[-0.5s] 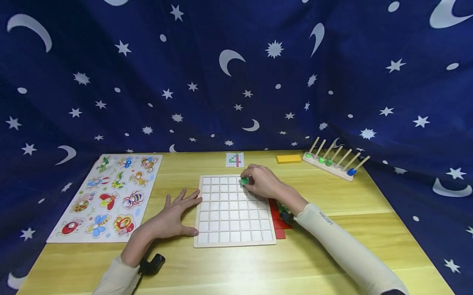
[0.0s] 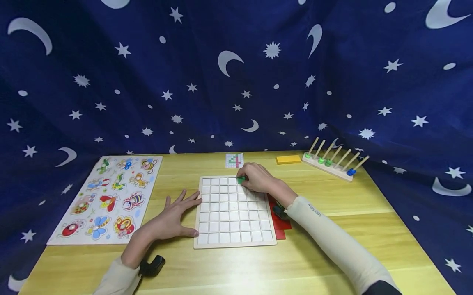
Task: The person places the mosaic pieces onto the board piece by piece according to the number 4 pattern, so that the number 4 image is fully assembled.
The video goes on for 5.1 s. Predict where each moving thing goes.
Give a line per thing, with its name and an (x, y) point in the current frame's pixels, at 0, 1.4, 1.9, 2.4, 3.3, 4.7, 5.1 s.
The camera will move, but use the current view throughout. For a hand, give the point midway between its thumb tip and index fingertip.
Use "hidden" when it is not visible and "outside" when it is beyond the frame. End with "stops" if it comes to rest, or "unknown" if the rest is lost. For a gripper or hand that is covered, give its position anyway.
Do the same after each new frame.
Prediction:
dark green square tile: (284, 189) (284, 189) (284, 188) (285, 183) (280, 181) (246, 182) (236, 186)
right hand: (244, 182) (288, 189) (289, 190) (290, 185) (287, 181) (251, 184) (241, 189)

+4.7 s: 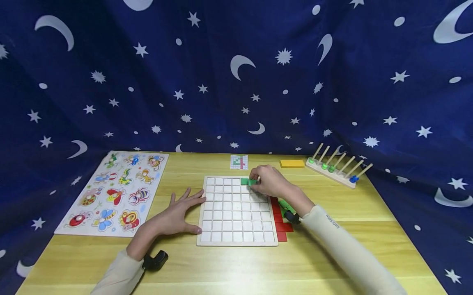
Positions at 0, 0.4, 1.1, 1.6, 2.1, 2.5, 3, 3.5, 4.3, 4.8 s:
dark green square tile: (251, 183) (241, 186) (235, 188) stops
light green square tile: (283, 202) hidden hidden hidden hidden hidden (283, 202) (276, 196) (248, 195) (234, 196)
right hand: (256, 185) (246, 189) (239, 192) (243, 190) (271, 193) (287, 203) (291, 206) (283, 199) (251, 199) (238, 200)

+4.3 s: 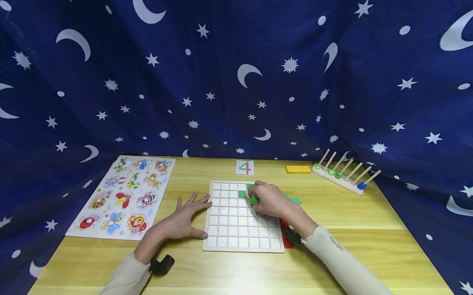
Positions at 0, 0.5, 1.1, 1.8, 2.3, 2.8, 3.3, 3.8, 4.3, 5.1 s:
light green square tile: (253, 200) (240, 201) (233, 202) stops
light green square tile: hidden (299, 216) (299, 216) (299, 216) (299, 216) (299, 216) (300, 218) (299, 215) (277, 214) (240, 213)
right hand: (257, 204) (244, 205) (238, 205) (245, 205) (273, 208) (303, 217) (307, 220) (304, 219) (281, 218) (243, 217)

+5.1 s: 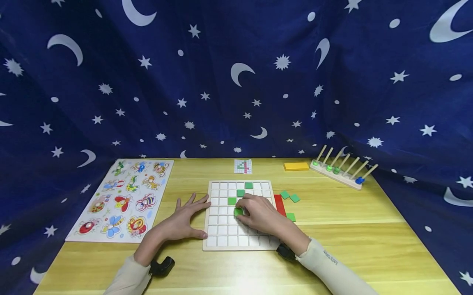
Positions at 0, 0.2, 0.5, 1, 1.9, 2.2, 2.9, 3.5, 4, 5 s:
light green square tile: (238, 212) (232, 211) (226, 210) stops
dark green square tile: (295, 198) (295, 198) (295, 198) (295, 198) (295, 198) (295, 198) (295, 198) (297, 197) (287, 196) (248, 210)
right hand: (242, 216) (235, 214) (230, 214) (228, 215) (266, 209) (278, 207) (299, 200) (304, 199) (293, 199) (251, 213)

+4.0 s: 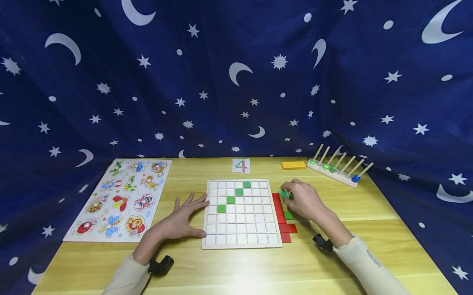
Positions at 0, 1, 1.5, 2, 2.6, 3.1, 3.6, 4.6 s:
dark green square tile: (285, 194) (246, 209) (229, 215) (222, 217) stops
light green square tile: (289, 216) (289, 216) (289, 216) (289, 216) (289, 216) (289, 215) (288, 214) (277, 212)
right hand: (291, 197) (249, 212) (233, 218) (226, 221) (234, 220) (272, 210) (294, 216) (282, 216)

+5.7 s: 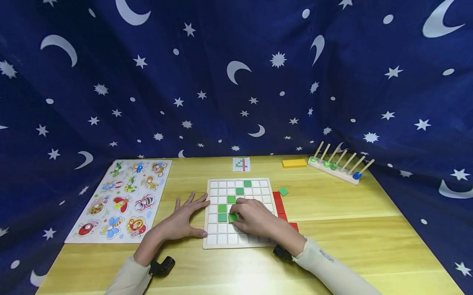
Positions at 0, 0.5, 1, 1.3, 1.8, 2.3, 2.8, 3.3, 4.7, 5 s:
dark green square tile: (283, 192) (283, 192) (283, 192) (283, 192) (284, 191) (285, 189) (281, 190) (260, 205) (241, 217) (241, 216)
right hand: (238, 221) (237, 220) (256, 207) (278, 195) (290, 193) (291, 191) (288, 193) (267, 206) (247, 219) (251, 217)

